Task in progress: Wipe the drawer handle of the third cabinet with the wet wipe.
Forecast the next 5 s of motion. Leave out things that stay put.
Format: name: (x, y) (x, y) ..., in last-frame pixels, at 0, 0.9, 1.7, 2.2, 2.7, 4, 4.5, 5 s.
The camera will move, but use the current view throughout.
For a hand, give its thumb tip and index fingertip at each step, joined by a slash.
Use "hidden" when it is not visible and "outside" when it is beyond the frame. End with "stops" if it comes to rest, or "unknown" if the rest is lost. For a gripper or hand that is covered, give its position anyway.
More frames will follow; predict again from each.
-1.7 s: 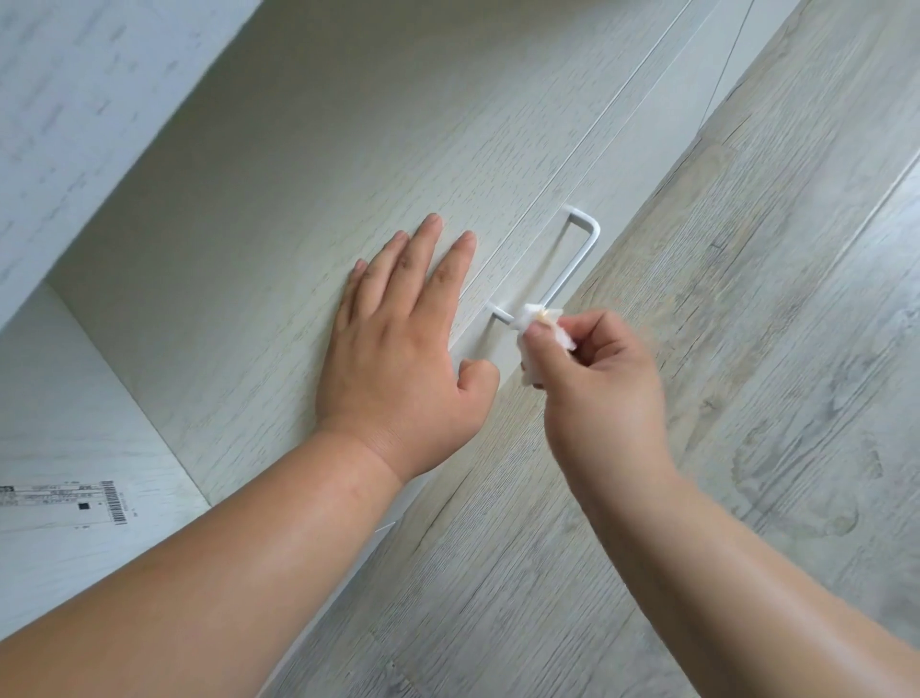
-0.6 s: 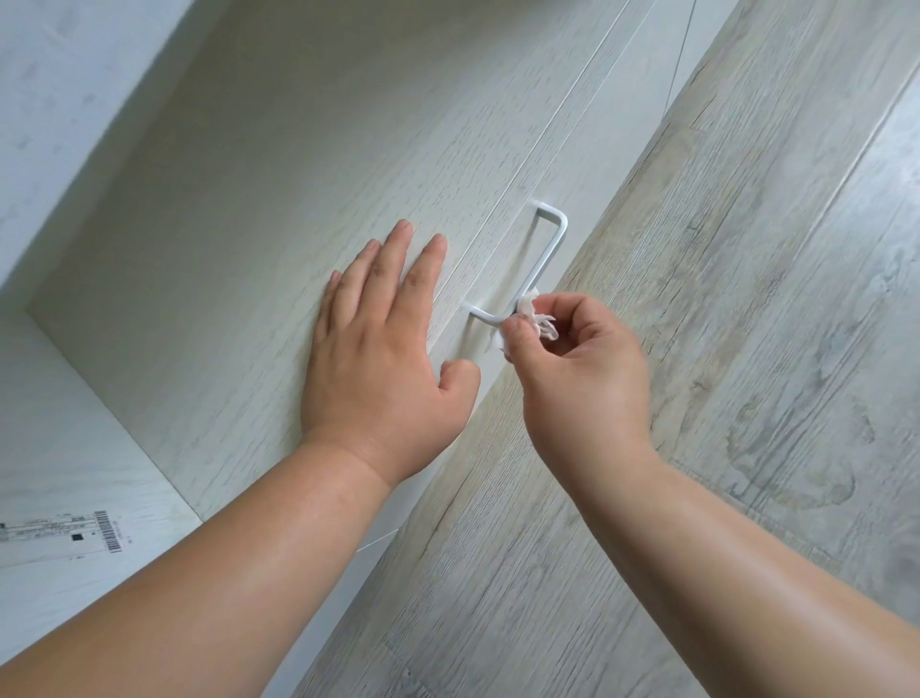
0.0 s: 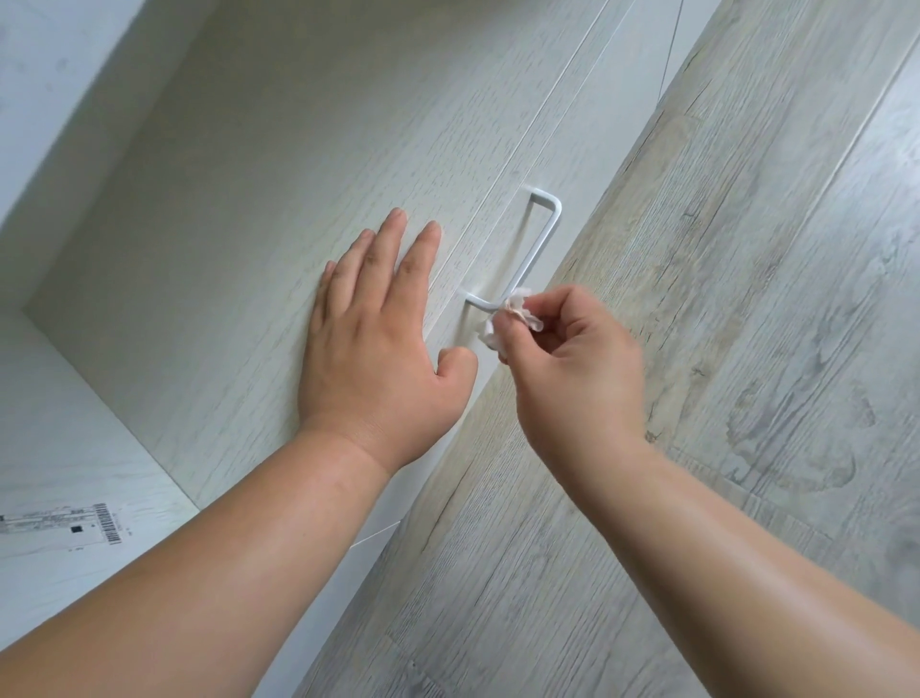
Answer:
crumpled white wet wipe: (515, 312) (515, 307) (533, 293) (562, 243) (560, 198) (559, 196) (549, 181) (554, 250)
left hand: (441, 344)/(422, 223) (442, 339)/(421, 225) (496, 273)/(500, 161) stops
right hand: (503, 315)/(514, 323) (498, 318)/(506, 326) (518, 302)/(511, 306) (553, 257)/(546, 251) (581, 210)/(551, 220) (554, 193)/(562, 219) (543, 176)/(547, 193) (547, 227)/(550, 236)

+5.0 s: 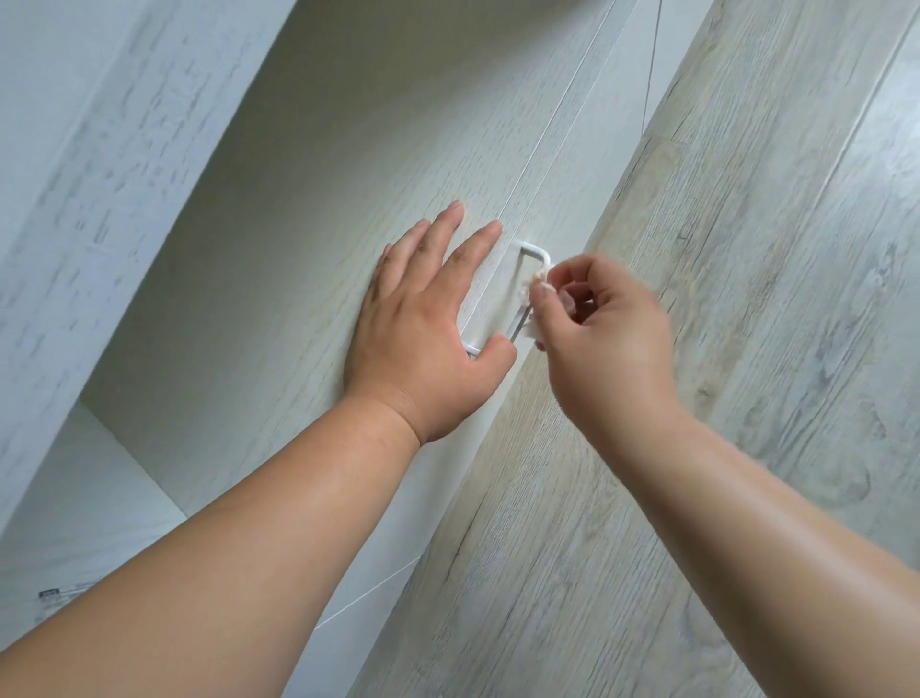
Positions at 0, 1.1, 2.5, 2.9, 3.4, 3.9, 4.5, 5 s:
crumpled white wet wipe: (546, 301) (514, 338) (485, 356) (507, 355) (507, 351) (525, 356) (531, 329) (531, 307)
left hand: (499, 328)/(490, 221) (447, 428)/(443, 304) (452, 419)/(445, 298) (451, 417)/(444, 299) (451, 417)/(444, 299) (459, 401)/(444, 298) (470, 370)/(450, 274) (467, 364)/(451, 272)
right hand: (537, 279)/(541, 288) (499, 326)/(502, 339) (485, 335)/(480, 342) (500, 338)/(500, 341) (505, 332)/(504, 335) (520, 331)/(524, 338) (530, 306)/(529, 311) (538, 289)/(537, 293)

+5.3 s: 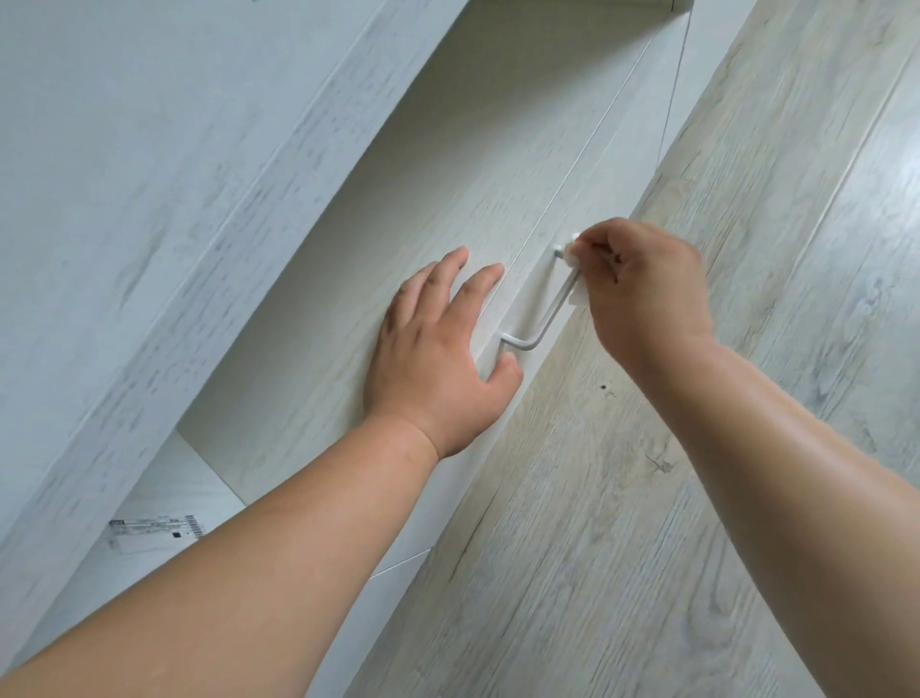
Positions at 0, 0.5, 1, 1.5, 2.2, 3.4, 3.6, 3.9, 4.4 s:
crumpled white wet wipe: (574, 262) (570, 255) (582, 275) (557, 326) (536, 364) (517, 349) (519, 346) (537, 334) (526, 363)
left hand: (506, 347)/(493, 265) (508, 348)/(492, 265) (507, 348)/(489, 265) (505, 347)/(488, 265) (505, 350)/(488, 265) (485, 350)/(488, 264) stops
right hand: (579, 244)/(577, 251) (570, 251)/(572, 260) (579, 244)/(575, 262) (566, 290)/(566, 301) (545, 332)/(550, 331) (497, 383)/(496, 341) (500, 364)/(506, 348) (531, 351)/(524, 322) (529, 369)/(512, 352)

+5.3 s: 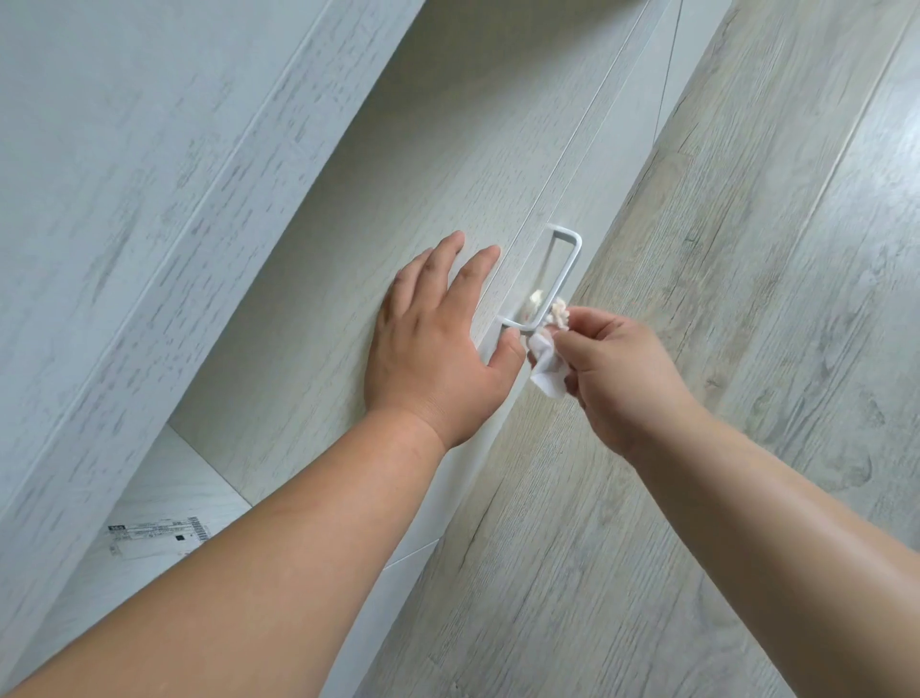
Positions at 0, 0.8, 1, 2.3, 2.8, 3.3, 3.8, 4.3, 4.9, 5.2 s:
crumpled white wet wipe: (548, 343) (590, 274) (579, 262) (539, 377) (576, 325) (681, 277) hidden hidden hidden outside
left hand: (507, 323)/(485, 248) (507, 322)/(486, 245) (506, 322)/(486, 246) (497, 338)/(486, 244) (499, 330)/(481, 245) (600, 397)/(552, 256) unknown
right hand: (548, 336)/(530, 325) (582, 275)/(571, 252) (576, 266)/(558, 243) (539, 352)/(515, 354) (586, 309)/(571, 314) (710, 267)/(703, 295) unknown

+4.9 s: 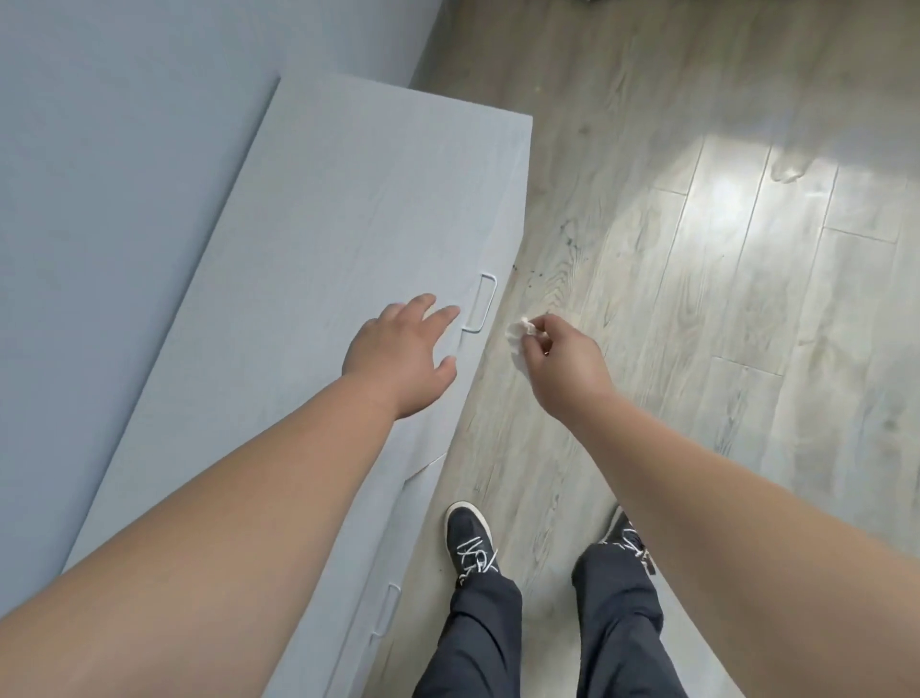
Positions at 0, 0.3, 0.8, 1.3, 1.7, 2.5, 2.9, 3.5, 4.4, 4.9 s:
crumpled white wet wipe: (520, 338) (521, 306) (491, 268) (490, 272) (492, 275) (503, 277) (493, 296) (495, 295) (490, 310) (502, 282)
left hand: (451, 349)/(452, 301) (466, 305)/(457, 255) (460, 312)/(454, 264) stops
right hand: (535, 331)/(524, 335) (529, 300)/(523, 306) (495, 267)/(491, 269) (490, 270)/(497, 287) (494, 271)/(500, 290) (498, 272)/(500, 293) (495, 285)/(488, 306) (495, 280)/(491, 302) (486, 303)/(491, 328) (497, 277)/(501, 300)

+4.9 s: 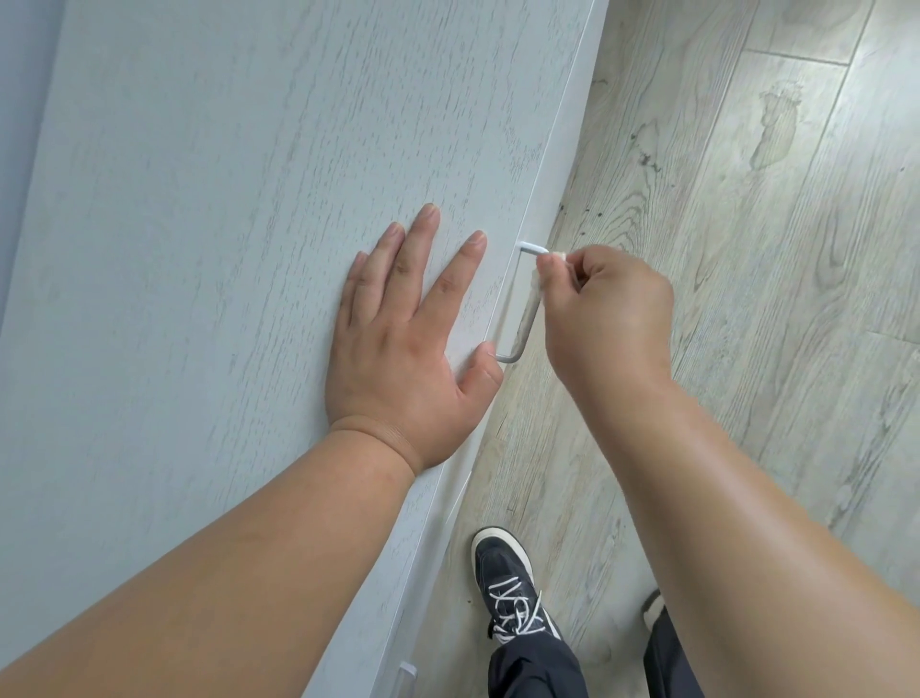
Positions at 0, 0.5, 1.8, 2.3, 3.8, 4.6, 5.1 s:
crumpled white wet wipe: (563, 263) (562, 323) (551, 296) (547, 307) (536, 347) (525, 357) (513, 371)
right hand: (552, 253)/(563, 301) (548, 282)/(527, 303) (542, 260)/(529, 276) (540, 271)/(530, 290) (528, 316)/(512, 339) (527, 323)/(503, 336) (518, 333)/(498, 345)

